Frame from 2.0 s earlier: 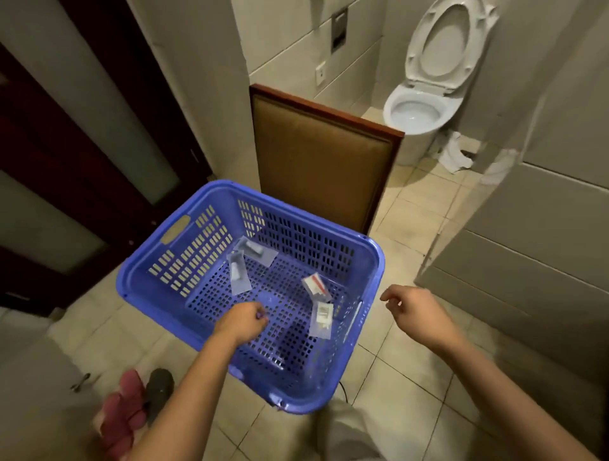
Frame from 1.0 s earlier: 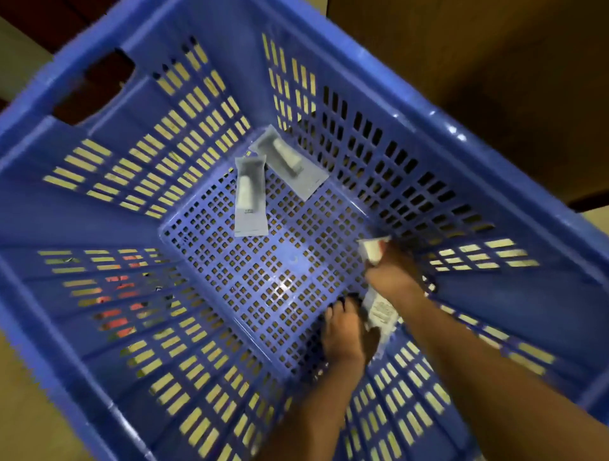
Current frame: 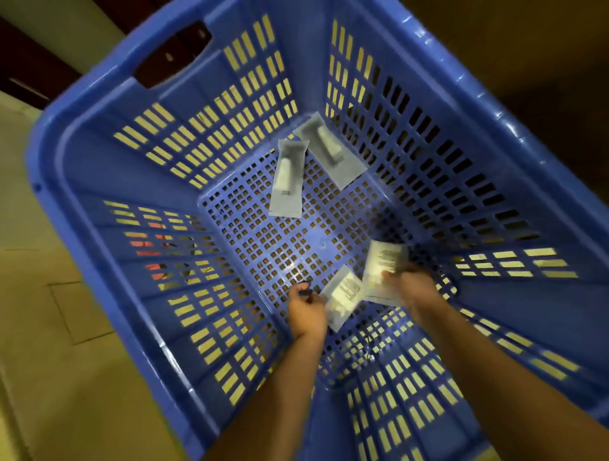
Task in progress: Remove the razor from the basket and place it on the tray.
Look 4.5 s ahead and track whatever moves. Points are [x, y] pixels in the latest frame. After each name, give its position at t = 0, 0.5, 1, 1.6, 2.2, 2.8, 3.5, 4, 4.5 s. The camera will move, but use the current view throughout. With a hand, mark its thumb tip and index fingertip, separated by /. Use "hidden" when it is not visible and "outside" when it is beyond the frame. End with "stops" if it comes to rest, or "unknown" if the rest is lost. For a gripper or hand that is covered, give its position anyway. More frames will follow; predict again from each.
white sachet with red nail file: [383, 272] [387, 291] [401, 257] outside hidden hidden hidden hidden hidden
white sachet with red nail file: [342, 296] [353, 286] [341, 275] [395, 280] hidden hidden hidden hidden hidden
left hand: [310, 296]/[313, 287] [363, 310]/[345, 279] [347, 282]/[329, 263] [384, 240]/[416, 227] unknown
right hand: [385, 272]/[386, 270] [391, 287]/[389, 285] [406, 255]/[393, 256] outside/[596, 262] unknown

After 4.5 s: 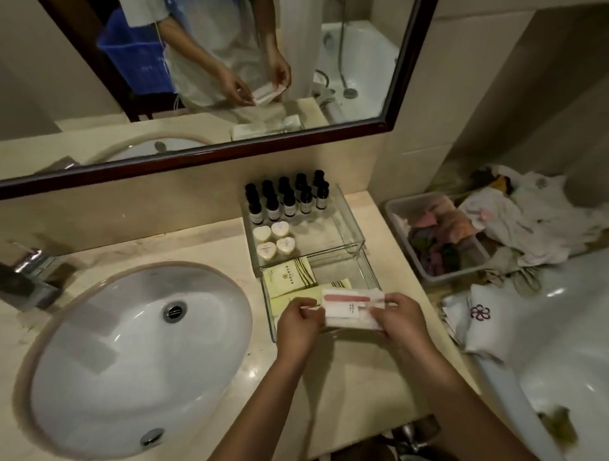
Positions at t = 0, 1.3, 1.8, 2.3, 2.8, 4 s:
white sachet with red nail file: [352, 309] [348, 242] [349, 243] [352, 248] [356, 240] [331, 227]
left hand: [320, 308]/[318, 301] [327, 271]/[326, 272] [323, 270]/[325, 269] [328, 268]/[329, 263] [318, 271]/[325, 261] [275, 305]/[271, 313]
right hand: [368, 309]/[372, 299] [353, 263]/[356, 250] [361, 261]/[357, 251] [359, 281]/[348, 263] [361, 268]/[351, 253] [364, 287]/[369, 285]

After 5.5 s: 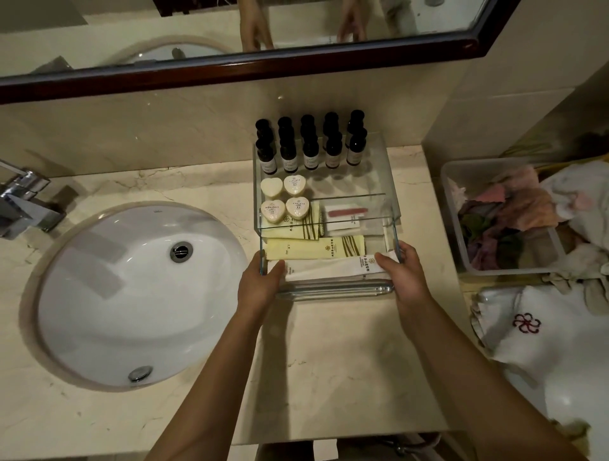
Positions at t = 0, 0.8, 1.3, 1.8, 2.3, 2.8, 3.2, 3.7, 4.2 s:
clear acrylic drawer tray: [329, 247] [330, 246] [330, 246] [326, 230] [326, 212] [326, 210] [327, 210] [326, 204] [324, 203]
left hand: [282, 258]/[274, 248] [294, 250]/[298, 249] [272, 260]/[249, 258] [291, 251]/[267, 254] [286, 229]/[264, 236] [286, 231]/[264, 237] [288, 231]/[265, 237] [284, 228]/[264, 233] [295, 229]/[270, 233]
right hand: [375, 254]/[386, 240] [375, 252]/[386, 243] [369, 254]/[385, 241] [363, 243]/[382, 225] [362, 217]/[389, 221] [368, 218]/[387, 221] [368, 223]/[384, 219] [368, 220]/[371, 226] [359, 222]/[370, 220]

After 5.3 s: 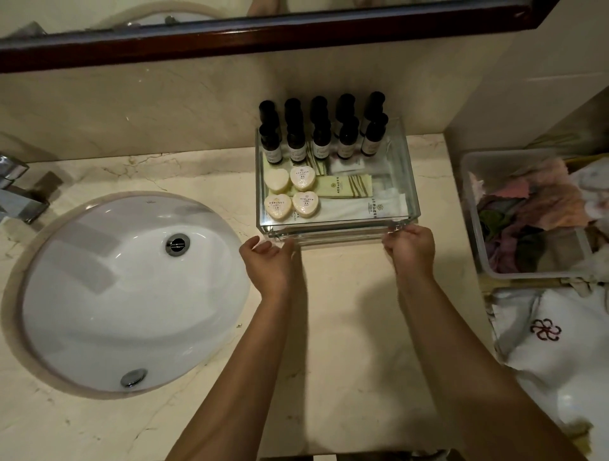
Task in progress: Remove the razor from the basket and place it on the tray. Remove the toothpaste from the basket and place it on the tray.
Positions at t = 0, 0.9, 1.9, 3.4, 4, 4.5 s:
clear acrylic drawer tray: [335, 190] [334, 181] [338, 206] hidden hidden hidden
left hand: [293, 238]/[261, 237] [290, 223]/[258, 220] [227, 254]/[195, 237] unknown
right hand: [379, 234]/[392, 227] [378, 219]/[413, 204] [385, 183]/[392, 159] unknown

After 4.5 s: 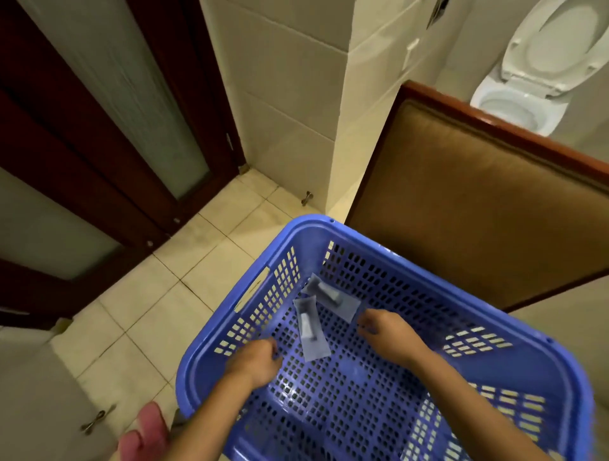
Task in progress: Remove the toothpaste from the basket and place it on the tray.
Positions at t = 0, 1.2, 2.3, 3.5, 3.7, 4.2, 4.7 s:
frosted razor packet with small tube: [310, 328] [316, 330] [376, 348] [398, 359] [410, 356] [576, 362] hidden
frosted razor packet with small tube: [332, 297] [332, 297] [332, 297] [337, 341] [357, 344] [487, 315] hidden
left hand: [281, 353]/[275, 356] [311, 339]/[312, 344] [321, 323]/[322, 322] [334, 336]/[331, 336] [351, 339]/[349, 347] [553, 364]/[510, 309] unknown
right hand: [361, 325]/[357, 322] [330, 346]/[331, 346] [380, 339]/[376, 338] [397, 347]/[395, 349] [413, 344]/[402, 345] [597, 333]/[566, 321] unknown

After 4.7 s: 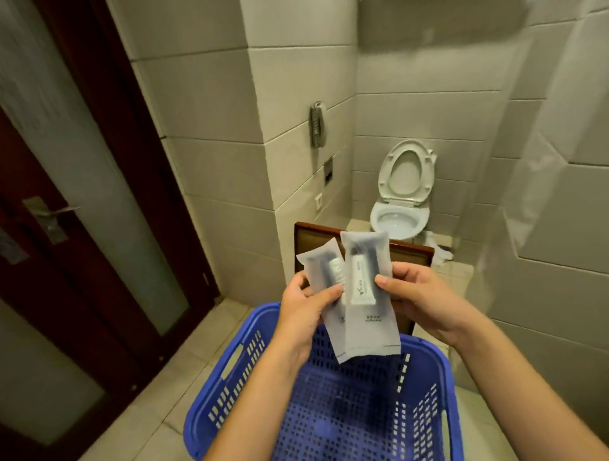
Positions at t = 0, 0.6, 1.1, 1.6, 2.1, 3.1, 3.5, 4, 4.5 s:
frosted razor packet with small tube: [369, 294] outside hidden hidden hidden hidden hidden hidden hidden
frosted razor packet with small tube: [328, 290] [581, 437] hidden hidden hidden hidden hidden hidden hidden
left hand: [345, 285]/[331, 268] outside unknown
right hand: [374, 278]/[359, 274] outside unknown

